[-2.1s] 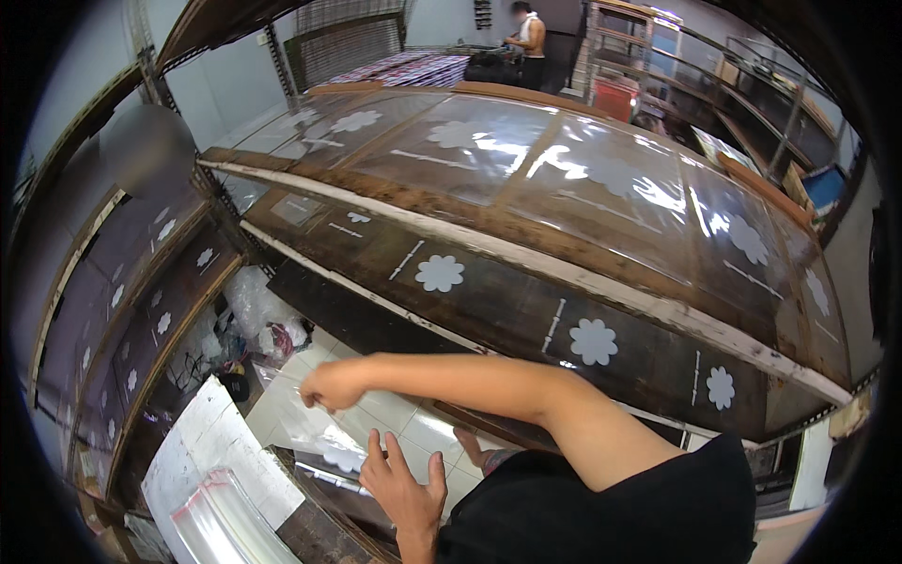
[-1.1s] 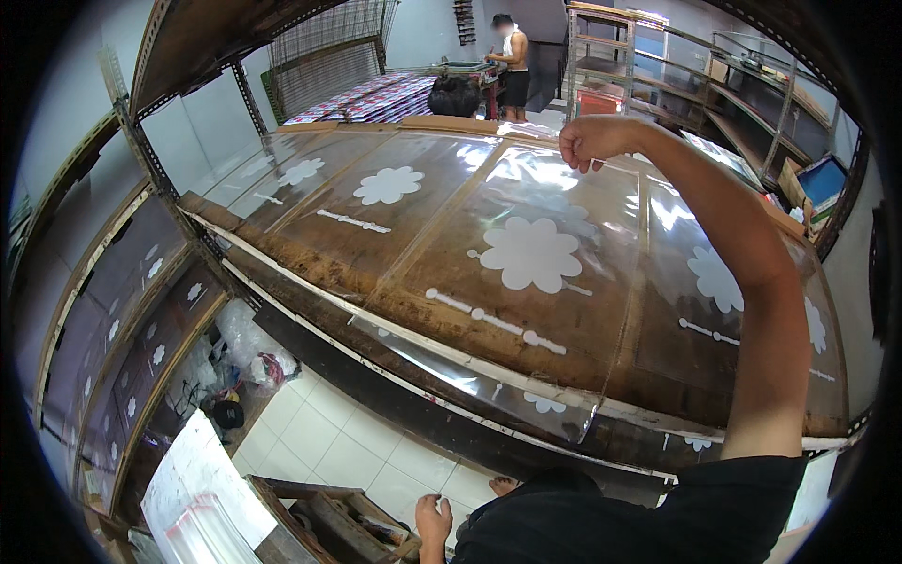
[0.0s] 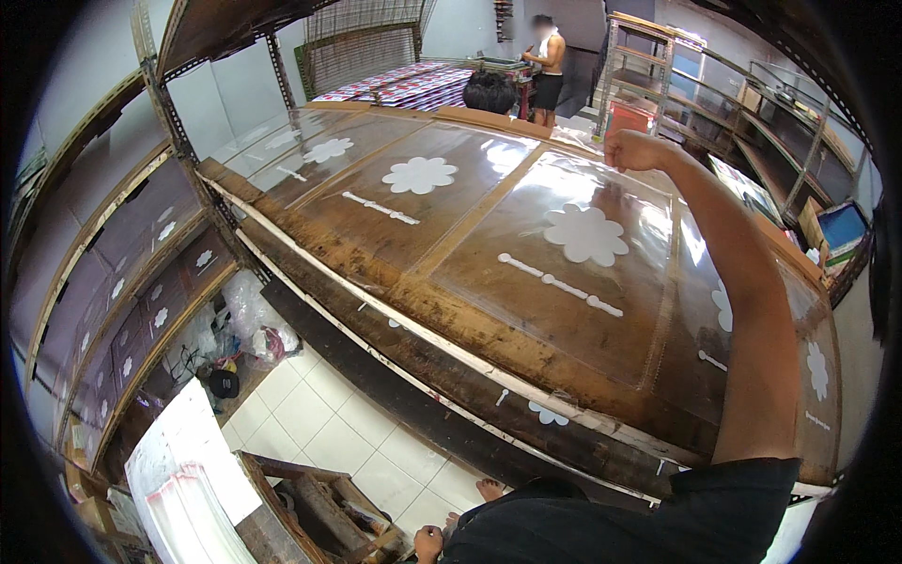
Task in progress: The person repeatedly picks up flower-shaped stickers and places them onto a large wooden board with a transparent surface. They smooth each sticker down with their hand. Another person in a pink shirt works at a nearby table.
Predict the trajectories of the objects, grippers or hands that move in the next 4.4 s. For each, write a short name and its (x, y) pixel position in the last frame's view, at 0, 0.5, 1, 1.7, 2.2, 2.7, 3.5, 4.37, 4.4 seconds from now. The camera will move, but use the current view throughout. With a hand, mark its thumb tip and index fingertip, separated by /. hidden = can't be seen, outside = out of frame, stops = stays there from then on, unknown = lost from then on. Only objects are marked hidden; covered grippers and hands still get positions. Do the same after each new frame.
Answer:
clear plastic sheet with white flower print: hidden hidden hidden hidden hidden outside (258, 543) (730, 510) (757, 507)
left hand: (435, 527)/(437, 530) (433, 525)/(432, 525) (418, 509)/(416, 510) (423, 495)/(420, 491) (337, 530)/(327, 526) outside (309, 511)/(286, 498) (461, 531)/(445, 516) (469, 524)/(455, 509)
right hand: (616, 161)/(611, 166) (650, 188)/(649, 184) (714, 302)/(727, 273) (553, 144)/(525, 89) (146, 482)/(113, 459) (326, 452)/(327, 450) (265, 474)/(262, 475) (819, 387)/(806, 373) (839, 340)/(825, 322)

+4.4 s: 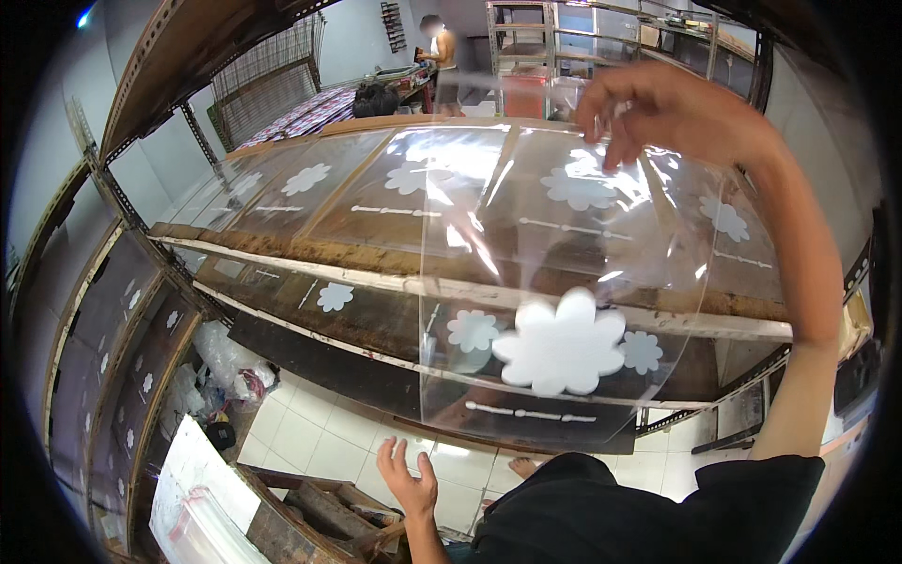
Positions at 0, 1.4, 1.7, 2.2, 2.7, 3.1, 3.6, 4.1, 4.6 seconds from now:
clear plastic sheet with white flower print: (561, 296) (577, 204) (569, 204) stops
left hand: (422, 456)/(404, 443) (490, 502)/(485, 505) (490, 509)/(485, 512) (456, 507)/(449, 505) (429, 518)/(423, 517) (387, 505)/(382, 505) (343, 495)/(339, 497) (296, 530)/(285, 542) outside
right hand: (635, 142)/(595, 132) (587, 128)/(582, 127) (575, 96)/(571, 91) (205, 275)/(182, 270) (323, 463)/(323, 466) (468, 420)/(472, 417) (363, 416)/(366, 416) (376, 430)/(377, 428) (385, 417)/(388, 416)

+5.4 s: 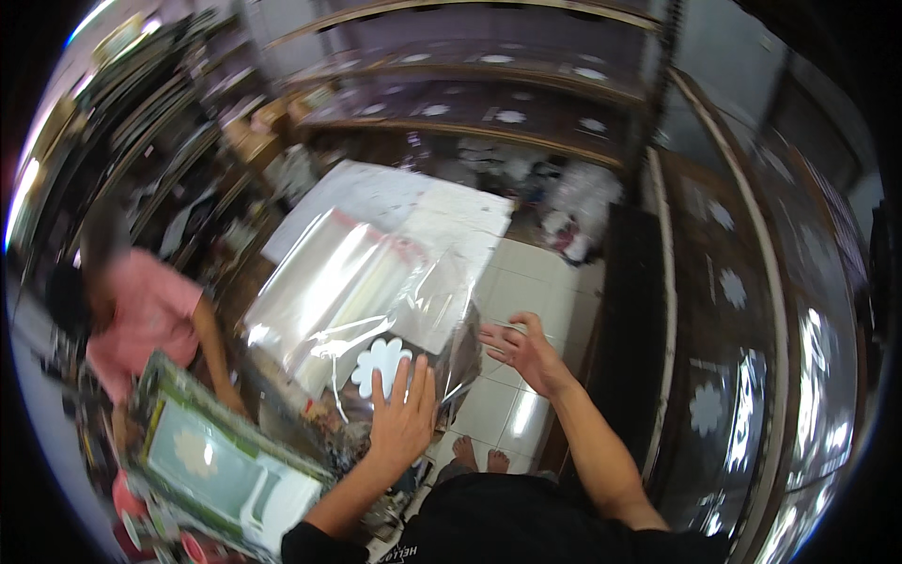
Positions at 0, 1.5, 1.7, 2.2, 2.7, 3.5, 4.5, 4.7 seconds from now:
left hand: (431, 406)/(427, 373) outside/(549, 551) outside/(541, 563) outside outside outside outside outside

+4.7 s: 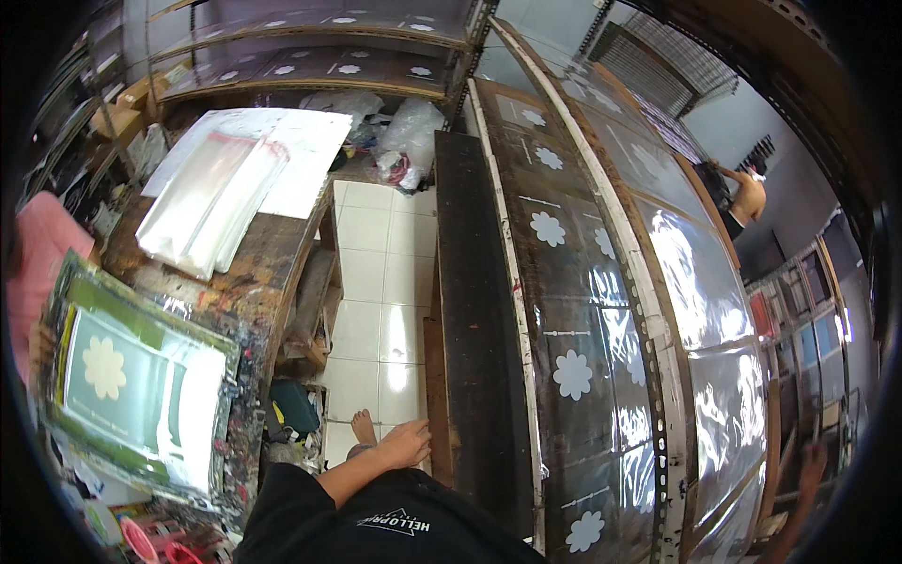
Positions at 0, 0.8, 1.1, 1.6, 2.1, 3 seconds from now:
left hand: (429, 451)/(429, 436) (360, 388)/(356, 372) (351, 382)/(346, 368) (343, 334)/(343, 321) (352, 338)/(343, 327) (312, 316)/(295, 295)
right hand: (815, 447)/(817, 445) (318, 151)/(319, 134) (394, 302)/(391, 305) (408, 337)/(408, 336) (399, 332)/(400, 334) (414, 327)/(416, 330)

